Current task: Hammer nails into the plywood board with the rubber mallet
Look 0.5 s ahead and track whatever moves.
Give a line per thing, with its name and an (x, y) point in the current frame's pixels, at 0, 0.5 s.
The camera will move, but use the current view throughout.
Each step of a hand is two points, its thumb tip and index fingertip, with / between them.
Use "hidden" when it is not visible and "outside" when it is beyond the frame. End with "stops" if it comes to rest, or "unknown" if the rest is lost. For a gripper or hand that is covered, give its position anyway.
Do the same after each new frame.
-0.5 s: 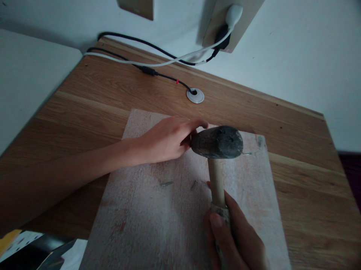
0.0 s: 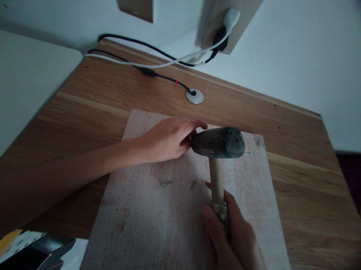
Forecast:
right hand: (206, 202)/(205, 189) (210, 193)/(205, 190)

